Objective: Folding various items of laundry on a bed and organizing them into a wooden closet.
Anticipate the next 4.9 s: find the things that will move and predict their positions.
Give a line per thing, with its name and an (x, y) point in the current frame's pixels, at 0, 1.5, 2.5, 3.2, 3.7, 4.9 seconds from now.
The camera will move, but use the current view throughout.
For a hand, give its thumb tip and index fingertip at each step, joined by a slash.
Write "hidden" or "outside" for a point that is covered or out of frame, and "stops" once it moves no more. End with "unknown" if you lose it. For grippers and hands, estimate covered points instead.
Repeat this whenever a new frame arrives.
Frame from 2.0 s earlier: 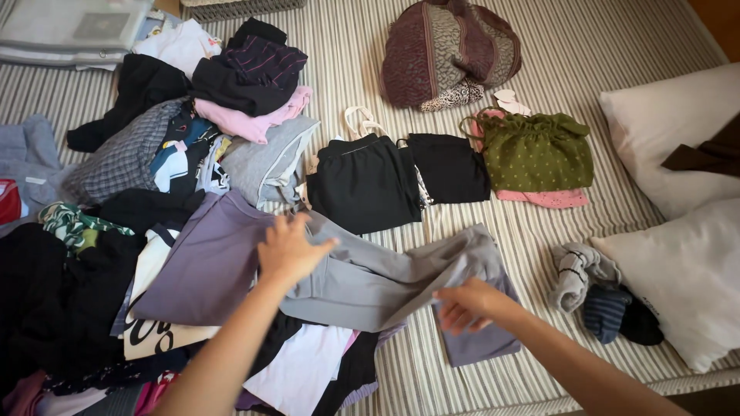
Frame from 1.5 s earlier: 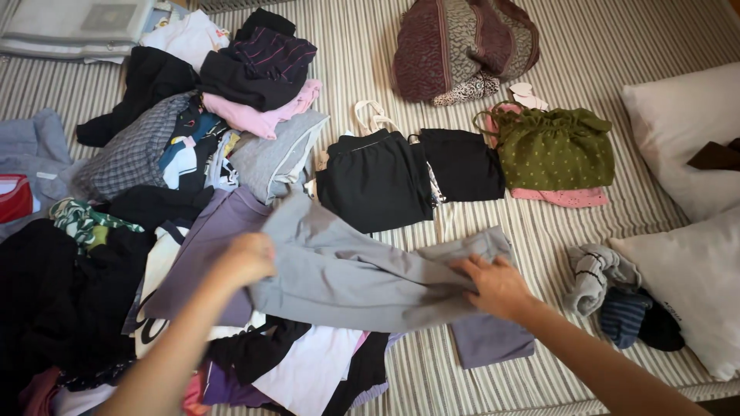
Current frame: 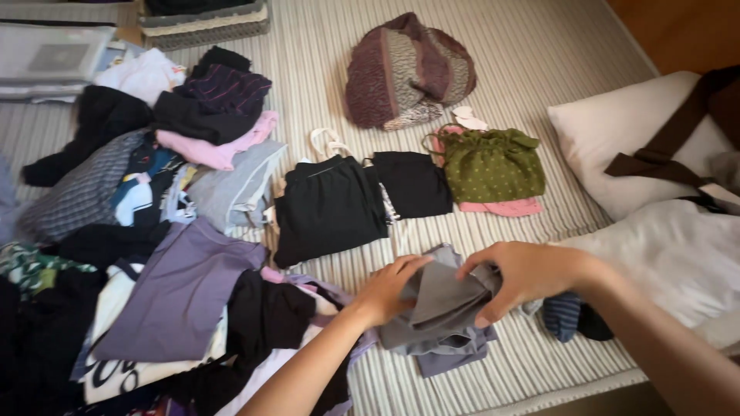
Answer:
gray t-shirt: (445, 304) (340, 198) (328, 284) (310, 320) (298, 307) (303, 362)
left hand: (417, 305)/(430, 263) (174, 166)/(225, 164) (190, 357)/(191, 353) (212, 276)/(207, 273) (203, 242)/(171, 241) (187, 374)/(170, 377)
right hand: (478, 325)/(462, 283) (433, 124)/(423, 138) (459, 271)/(459, 276) (397, 259)/(402, 248) (391, 253)/(386, 233) (417, 326)/(406, 304)

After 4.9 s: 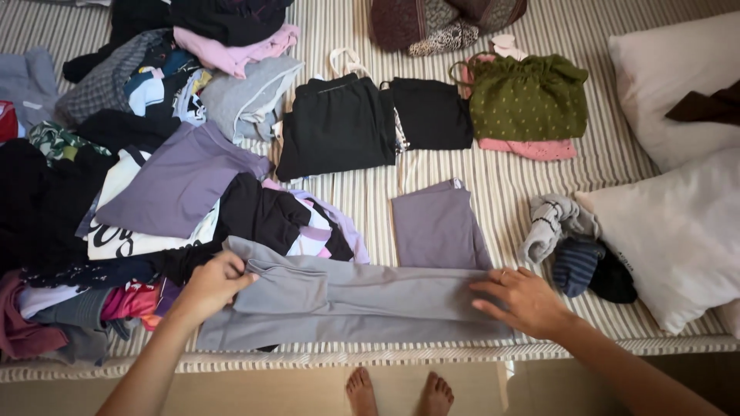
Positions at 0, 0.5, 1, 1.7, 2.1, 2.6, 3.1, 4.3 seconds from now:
gray t-shirt: (358, 303) (402, 298) (409, 295) (413, 306) (391, 297) (377, 299) (466, 231) (530, 201)
left hand: (256, 277)/(241, 275) (324, 269)/(324, 234) (360, 269)/(373, 272) (367, 269)/(369, 283) (354, 277)/(357, 272) (366, 285)/(344, 258) (434, 224)/(445, 229) (490, 206)/(462, 196)
right hand: (479, 308)/(474, 284) (525, 320)/(530, 293) (516, 288)/(537, 281) (463, 295)/(472, 298) (425, 285)/(425, 274) (394, 300)/(396, 275) (455, 292)/(459, 266) (506, 225)/(504, 191)

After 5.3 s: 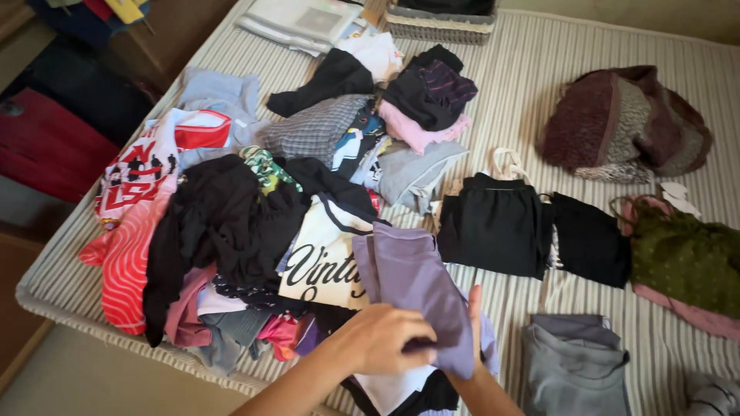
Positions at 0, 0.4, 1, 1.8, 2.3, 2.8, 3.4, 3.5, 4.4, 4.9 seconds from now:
gray t-shirt: (575, 372) (575, 372) (543, 376) (510, 380) (418, 284) (374, 297) (400, 310) (402, 316) (390, 287) (392, 296)
purple crew-neck t-shirt: (422, 289) (537, 353) (540, 369) (640, 390) (609, 370) (515, 355) stops
left hand: (430, 361)/(428, 343) (481, 320)/(459, 311) (480, 399)/(464, 348) outside/(506, 386) (376, 261)/(378, 267) (340, 282)/(338, 289) (428, 358)/(404, 293) (408, 339)/(396, 299) (359, 253)/(355, 226) (358, 290)/(339, 249)
right hand: (478, 291)/(426, 280) (576, 328)/(520, 309) (519, 398)/(504, 402) (635, 400)/(608, 394) (600, 382)/(577, 375) (533, 384)/(574, 371) (415, 332)/(401, 324) (411, 328)/(400, 324) (379, 279)/(401, 279) (448, 315)/(464, 306)

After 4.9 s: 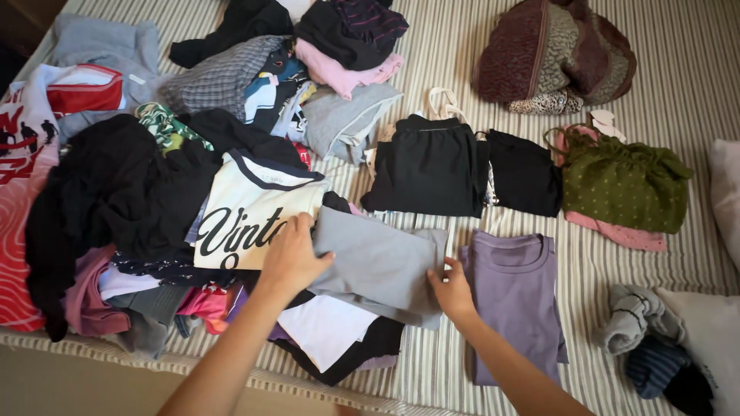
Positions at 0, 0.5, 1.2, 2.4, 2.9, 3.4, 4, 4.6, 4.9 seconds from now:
gray t-shirt: (376, 263) (455, 287) (487, 315) (503, 325) stops
white Vintage print t-shirt: (254, 214) (254, 214) (254, 214) hidden hidden (424, 325) (391, 356) stops
lavender shorts: (379, 362) (379, 362) (379, 362) (379, 362) (377, 247) (391, 207) (374, 240) (377, 258) (387, 258)
black long-sleeve top: (388, 225) (388, 225) (388, 225) (388, 225) (276, 194) (305, 154) (286, 174) stops
white top with pink trim: (326, 328) (326, 328) (326, 328) (350, 293) (281, 240) (266, 211) (240, 238) stops
black tank top: (370, 347) (370, 347) (370, 347) (370, 347) hidden hidden (313, 289) (404, 284) (404, 284)
left hand: (337, 258)/(310, 218) (451, 348)/(467, 297) (456, 339)/(457, 313) (398, 347)/(411, 278) (342, 217)/(352, 203) (353, 245)/(361, 211) (361, 221)/(353, 211) (362, 247)/(367, 225) (364, 232)/(362, 215)
right hand: (432, 268)/(447, 256) (500, 263)/(432, 261) (504, 299)/(519, 296) unknown

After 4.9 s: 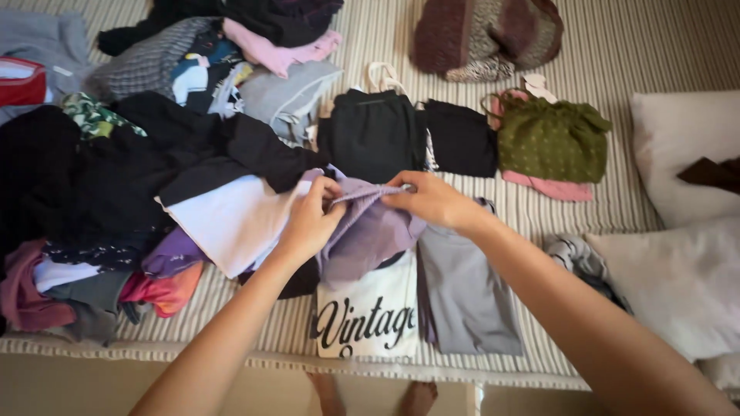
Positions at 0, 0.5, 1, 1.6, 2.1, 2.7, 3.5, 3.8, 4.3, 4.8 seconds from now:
lavender shorts: (368, 225) (353, 223) (436, 198) (424, 143) (447, 122) (478, 127) (387, 209) (390, 118) (395, 142) (387, 162)
black long-sleeve top: (254, 156) (254, 156) (254, 156) (254, 156) (254, 156) (254, 156) (254, 156) (254, 156) (254, 156) (318, 137)
left hand: (342, 208)/(337, 192) (278, 231)/(276, 216) (323, 209)/(340, 189) (312, 132)/(301, 106) (420, 26)/outside (466, 122)/(425, 44) (355, 186)/(365, 174) (351, 143)/(358, 135) (371, 192)/(362, 153) (329, 189)/(312, 140)
right hand: (384, 201)/(386, 196) (406, 203)/(385, 189) (524, 122)/(498, 104) (555, 52)/(562, 42) (577, 20)/(540, 44) (608, 39)/(586, 22) (443, 201)/(433, 185) (443, 154)/(443, 123) (413, 159)/(448, 152) (419, 161)/(422, 171)

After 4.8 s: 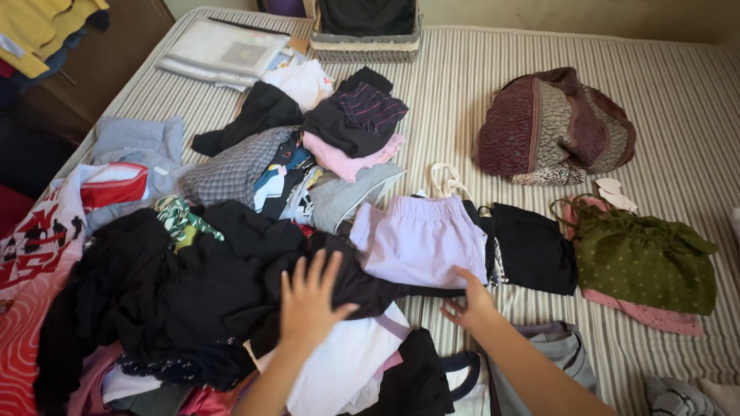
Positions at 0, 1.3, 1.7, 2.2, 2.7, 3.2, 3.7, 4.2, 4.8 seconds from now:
black long-sleeve top: (335, 283) hidden hidden hidden hidden hidden outside outside (226, 359)
left hand: (354, 306)/(340, 253) (300, 220)/(308, 171) (164, 116)/(179, 92) (142, 103)/(198, 116) (192, 175)/(221, 132) (136, 166)/(180, 187) (155, 184)/(174, 194) (190, 208)/(199, 215) (139, 77)/(168, 106)
right hand: (455, 267)/(458, 275) (375, 262)/(345, 134) (499, 148)/(503, 129) (480, 145)/(508, 69) (411, 305)/(431, 300) (509, 278)/(462, 302) (537, 255)/(505, 266) (581, 220)/(531, 225) (620, 189)/(596, 166)

